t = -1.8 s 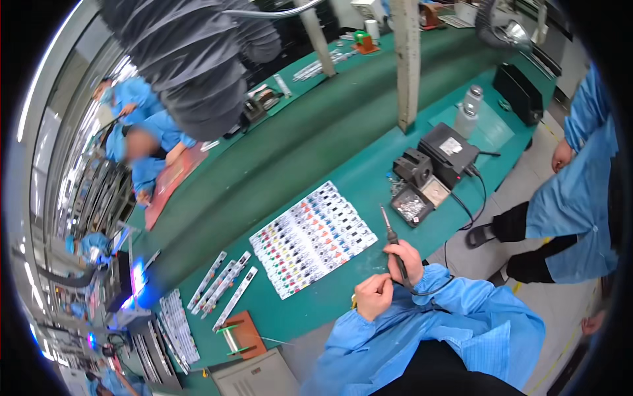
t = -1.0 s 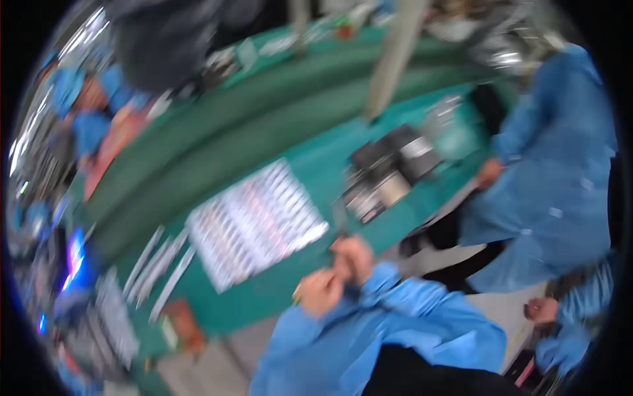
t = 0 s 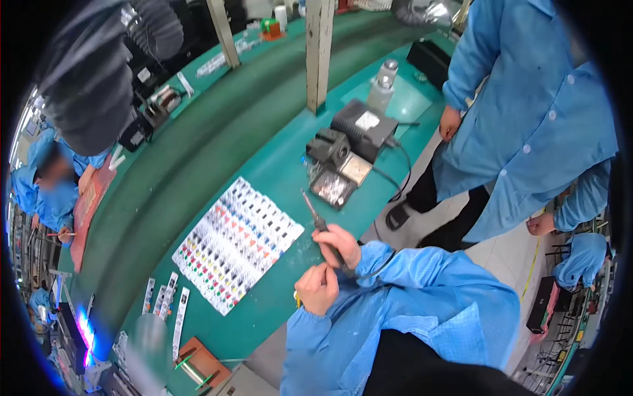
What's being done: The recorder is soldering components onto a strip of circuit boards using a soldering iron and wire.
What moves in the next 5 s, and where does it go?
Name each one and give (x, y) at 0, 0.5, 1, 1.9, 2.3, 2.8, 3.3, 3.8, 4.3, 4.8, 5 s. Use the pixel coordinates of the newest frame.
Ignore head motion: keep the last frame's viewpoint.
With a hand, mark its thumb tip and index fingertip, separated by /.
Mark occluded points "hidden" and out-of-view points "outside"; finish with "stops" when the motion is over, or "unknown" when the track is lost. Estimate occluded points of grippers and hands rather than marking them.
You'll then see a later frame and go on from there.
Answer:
black soldering iron: (322, 228) (321, 226) (318, 228) (314, 232) (312, 237) (313, 230) (321, 217) (326, 218) (322, 225) (326, 224) (330, 220)
left hand: (328, 269)/(330, 269) (326, 266)/(327, 265) (326, 266)/(326, 266) (321, 270)/(322, 269) (315, 273)/(316, 270) (322, 266)/(324, 267) (330, 262)/(330, 259) (331, 261)/(332, 262) (328, 266)/(330, 266) (325, 265)/(326, 264) (324, 281)/(325, 279)
right hand: (324, 245)/(318, 236) (323, 243)/(316, 233) (322, 244)/(314, 233) (317, 252)/(312, 238) (318, 260)/(311, 243) (318, 248)/(310, 238) (327, 239)/(316, 228) (329, 231)/(320, 224) (324, 239)/(318, 235) stops

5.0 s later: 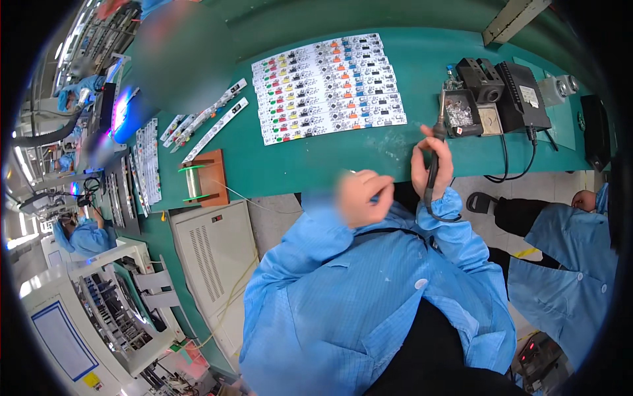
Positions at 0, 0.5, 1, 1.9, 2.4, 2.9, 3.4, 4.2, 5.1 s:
black soldering iron: (438, 137) (425, 114) (451, 138) (375, 178) (374, 162) (389, 145) (390, 149) (442, 125) (464, 127)
white circuit board strip: (334, 128) (333, 129) (343, 142) stops
thin solder wire: (267, 208) (267, 208) (257, 204) (279, 205) (275, 208) (274, 205) (277, 200) (282, 195) (272, 195)
left hand: (386, 184)/(389, 184) (273, 151)/(266, 147) (307, 205)/(304, 193) (365, 209)/(365, 214) (375, 198)/(379, 196) (359, 191)/(367, 191) (377, 185)/(379, 185) (374, 171)/(381, 169) (374, 180)/(380, 173)
right hand: (420, 148)/(430, 136) (410, 133)/(416, 113) (433, 154)/(442, 139) (376, 197)/(374, 186) (375, 184)/(369, 172) (382, 172)/(384, 156) (384, 177)/(384, 160) (421, 134)/(430, 112) (449, 135)/(454, 113)

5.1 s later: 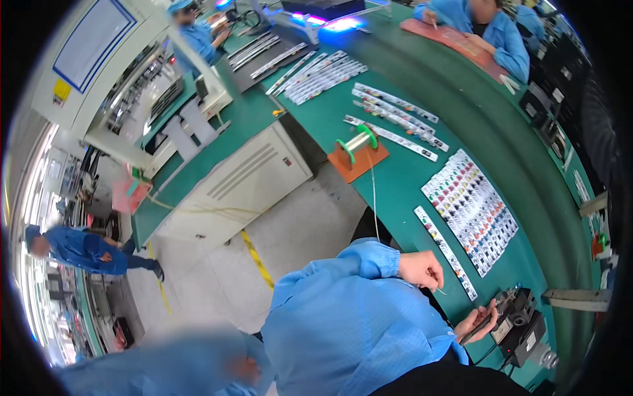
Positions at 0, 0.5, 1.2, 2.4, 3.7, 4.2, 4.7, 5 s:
black soldering iron: (490, 319) (486, 319) (479, 312) (468, 298) (468, 272) (476, 291) (468, 277) (471, 276)
thin solder wire: (376, 218) (373, 220) (373, 233) (383, 230) (383, 215) (388, 224) (385, 214) (390, 215)
left hand: (433, 288)/(437, 288) (439, 281)/(446, 280) (438, 295)/(436, 295) (446, 299)/(442, 299) (453, 287)/(447, 288) (456, 288)/(455, 289) (454, 282)/(451, 281) (456, 288)/(449, 287)
right hand: (479, 313)/(495, 307) (481, 311)/(495, 304) (461, 313)/(475, 310) (453, 302)/(466, 295) (455, 275)/(466, 270) (460, 294)/(470, 292) (452, 282)/(462, 278) (452, 283)/(463, 278)

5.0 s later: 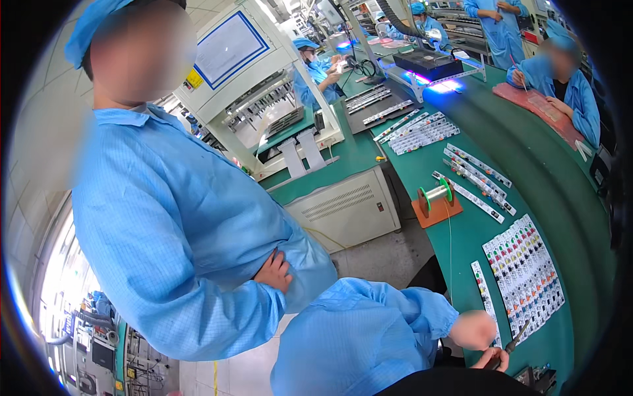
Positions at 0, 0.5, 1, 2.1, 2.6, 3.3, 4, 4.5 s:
black soldering iron: (507, 349) (501, 351) (496, 366) hidden hidden (486, 393) (493, 360) (493, 372)
thin solder wire: (451, 267) (449, 271) (450, 280) hidden (453, 266) (453, 266) (452, 282) (453, 284)
left hand: (486, 348)/(480, 345) (480, 352)/(474, 347) (479, 352)/(487, 348) (535, 179)/(554, 139) (539, 158)/(550, 128) (481, 336)/(499, 332) (469, 355)/(474, 353) (462, 365)/(468, 363)
right hand: (487, 352)/(499, 350) (486, 354)/(500, 352) (479, 362)/(490, 366) (478, 393)/outside (472, 395)/outside (467, 386)/(481, 391) (473, 361)/(486, 360) (472, 370)/(486, 374)

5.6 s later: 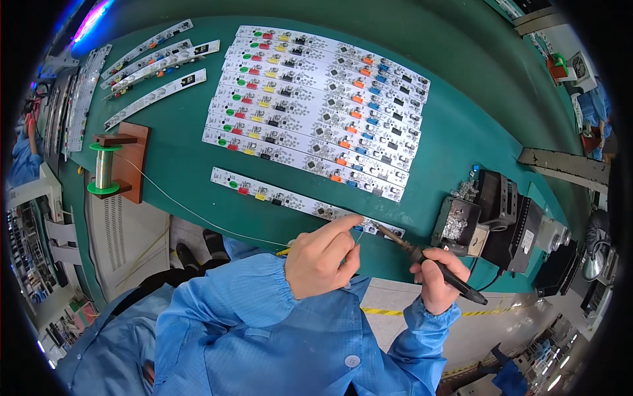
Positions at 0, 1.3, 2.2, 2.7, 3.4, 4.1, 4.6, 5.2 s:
black soldering iron: (423, 258) (442, 274) (407, 268) (437, 279) (414, 231) (416, 232) (422, 269) (424, 237)
thin solder wire: (223, 230) (225, 229) (226, 230) (214, 237) (242, 248) (242, 248) (225, 230) (242, 235)
left hand: (351, 247)/(344, 249) (352, 247)/(348, 247) (349, 292)/(351, 289) (332, 281)/(327, 277) (240, 200)/(227, 172) (235, 206)/(227, 184) (345, 278)/(349, 268) (212, 184)/(208, 172)
right hand: (424, 262)/(426, 252) (449, 286)/(449, 275) (379, 284)/(413, 270) (426, 289)/(443, 274) (391, 242)/(410, 228) (393, 245)/(416, 231) (394, 281)/(420, 274) (404, 247)/(424, 235)

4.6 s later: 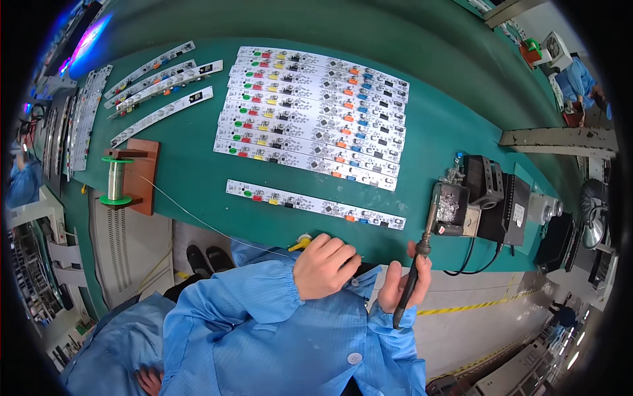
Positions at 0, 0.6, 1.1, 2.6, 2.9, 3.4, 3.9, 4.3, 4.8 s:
black soldering iron: (422, 250) (421, 222) (437, 237) (443, 243) (443, 237) (435, 238) (425, 229) (409, 181) (422, 234)
white circuit board strip: (316, 205) (318, 204) (323, 219) (334, 234) (333, 230) (337, 57) outside stops
white circuit board strip: (306, 164) (306, 164) (306, 164) (306, 164) (306, 164) (306, 164) (306, 164) (306, 164) (327, 210)
thin solder wire: (234, 238) (252, 241) stops
left hand: (353, 269)/(356, 259) (224, 190)/(219, 180) (226, 200)/(227, 190) (224, 229)/(228, 218) (225, 239)/(225, 219) (219, 43)/(228, 48) (325, 18)/(325, 17) (208, 146)/(200, 147) (242, 188)/(234, 188)
right hand: (398, 266)/(421, 255) (403, 235)/(420, 220) (410, 245)/(439, 238) (423, 259)/(449, 241) (427, 252)/(448, 234) (418, 252)/(440, 239) (408, 240)/(422, 227) (384, 198)/(407, 177) (400, 247)/(418, 233)

